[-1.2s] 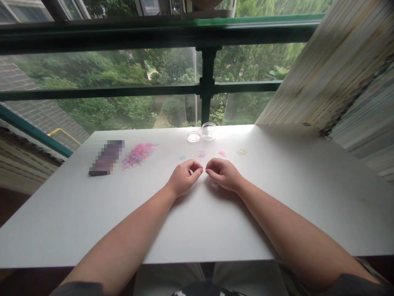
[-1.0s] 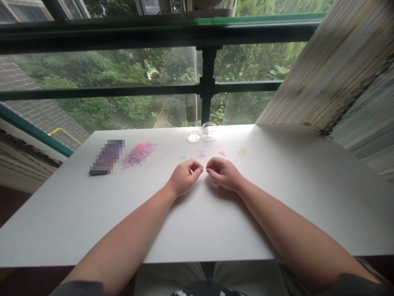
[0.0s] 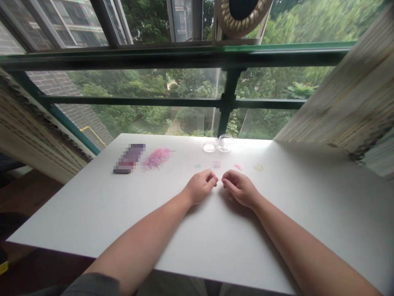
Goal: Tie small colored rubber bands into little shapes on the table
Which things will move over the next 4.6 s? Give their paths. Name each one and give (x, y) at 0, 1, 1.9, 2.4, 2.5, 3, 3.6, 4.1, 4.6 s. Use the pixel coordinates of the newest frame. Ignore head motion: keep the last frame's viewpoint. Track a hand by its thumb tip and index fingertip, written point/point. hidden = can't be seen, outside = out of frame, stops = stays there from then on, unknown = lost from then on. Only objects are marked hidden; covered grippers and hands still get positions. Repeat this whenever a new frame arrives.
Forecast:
small yellow rubber band: (220, 180) (221, 180) (261, 166) hidden hidden hidden hidden hidden hidden
left hand: (217, 178)/(217, 184) (218, 183)/(218, 182) (216, 181)/(215, 181) (216, 181)/(214, 182) (215, 181)/(215, 181) (146, 167)/(147, 165) (154, 169)/(153, 170) (152, 168)/(151, 168) (150, 166)/(150, 167)
right hand: (223, 182)/(224, 184) (224, 181)/(225, 183) (265, 167)/(262, 168) (268, 164)/(264, 164) (270, 161)/(266, 162) (221, 189)/(222, 193) stops

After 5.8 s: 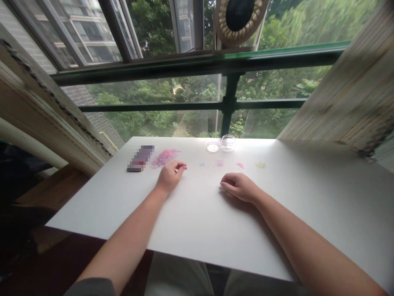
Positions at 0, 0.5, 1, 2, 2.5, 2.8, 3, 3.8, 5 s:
small pink rubber band: (186, 168) (223, 169) (222, 174) (222, 174) (223, 175) (223, 175) (223, 175) (223, 176) (222, 181)
left hand: (185, 167)/(186, 167) (222, 169)/(223, 172) (220, 172)/(220, 176) (220, 172)/(220, 178) (221, 175)/(221, 180) (222, 177)/(221, 182) (223, 178)/(222, 184) (223, 177)/(224, 178) (222, 184)/(220, 183)
right hand: (223, 185)/(223, 188) (227, 175)/(226, 171) (225, 177)/(224, 176) (226, 177)/(225, 177) (226, 176)/(226, 175) (228, 176)/(227, 177) (228, 177)/(227, 178) (227, 177)/(225, 179) (224, 181)/(223, 184)

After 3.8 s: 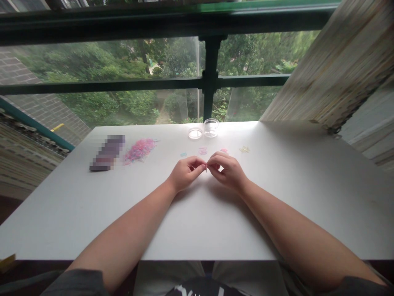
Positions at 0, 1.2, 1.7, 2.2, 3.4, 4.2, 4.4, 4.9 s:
small pink rubber band: (206, 167) (205, 173) (205, 172) (204, 170) (222, 152) (207, 164) (207, 166) (204, 166)
left hand: (206, 167)/(207, 169) (205, 175)/(203, 175) (202, 175)/(200, 175) (199, 172)/(197, 172) (146, 153)/(148, 151) (204, 174)/(205, 168) (205, 172)/(207, 165) (202, 169)/(203, 167)
right hand: (210, 167)/(208, 169) (207, 173)/(206, 175) (207, 173)/(207, 175) (210, 172)/(210, 174) (226, 154)/(223, 154) (212, 167)/(209, 167) (212, 168)/(209, 168) (210, 169)/(206, 170)

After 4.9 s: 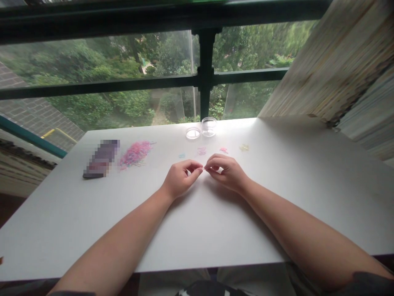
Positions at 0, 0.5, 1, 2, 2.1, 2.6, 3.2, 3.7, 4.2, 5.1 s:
small pink rubber band: (204, 168) (204, 170) (204, 172) (226, 151) (226, 151) (225, 151) (226, 152) (225, 153) hidden hidden
left hand: (202, 171)/(203, 168) (203, 172)/(202, 172) (202, 173)/(203, 173) (200, 174)/(201, 175) (200, 174)/(202, 175) (200, 174)/(201, 175) (194, 170)/(195, 170) (189, 169)/(190, 170) (137, 166)/(137, 162) (144, 167)/(144, 164)
right hand: (210, 171)/(206, 172) (210, 173)/(206, 173) (207, 174)/(208, 174) (228, 150)/(229, 153) (229, 150)/(228, 152) (227, 150)/(227, 153) (228, 152)/(227, 153) (231, 150)/(227, 149) (211, 176)/(215, 179) (211, 177)/(217, 182)

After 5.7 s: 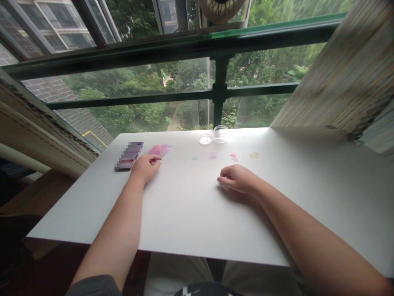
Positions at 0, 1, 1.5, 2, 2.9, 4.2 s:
small yellow rubber band: hidden hidden hidden (159, 156) (214, 165) (215, 171)
left hand: (159, 163)/(160, 159) (158, 157)/(158, 156) (159, 158)/(159, 156) (159, 155)/(159, 155) (215, 164)/(213, 161) (214, 170)/(214, 172)
right hand: (219, 180)/(225, 184) (219, 180)/(223, 183) (219, 180)/(223, 184) (220, 180)/(224, 183) (216, 170)/(215, 170) (219, 173)/(218, 178)

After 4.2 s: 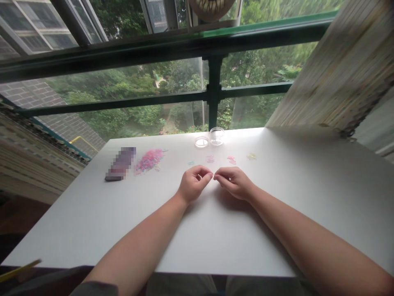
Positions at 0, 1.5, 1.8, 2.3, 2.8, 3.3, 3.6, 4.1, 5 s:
small yellow rubber band: (214, 176) (214, 175) (212, 175) (213, 174) (214, 173) (215, 175) (215, 176) (215, 175) (254, 154)
right hand: (217, 178)/(217, 184) (219, 179)/(220, 184) (216, 179)/(216, 182) (218, 177)/(217, 178) (219, 176)/(218, 176) (220, 177)/(219, 178) (219, 179)/(218, 177) (220, 177)/(219, 179) (257, 154)/(255, 154)

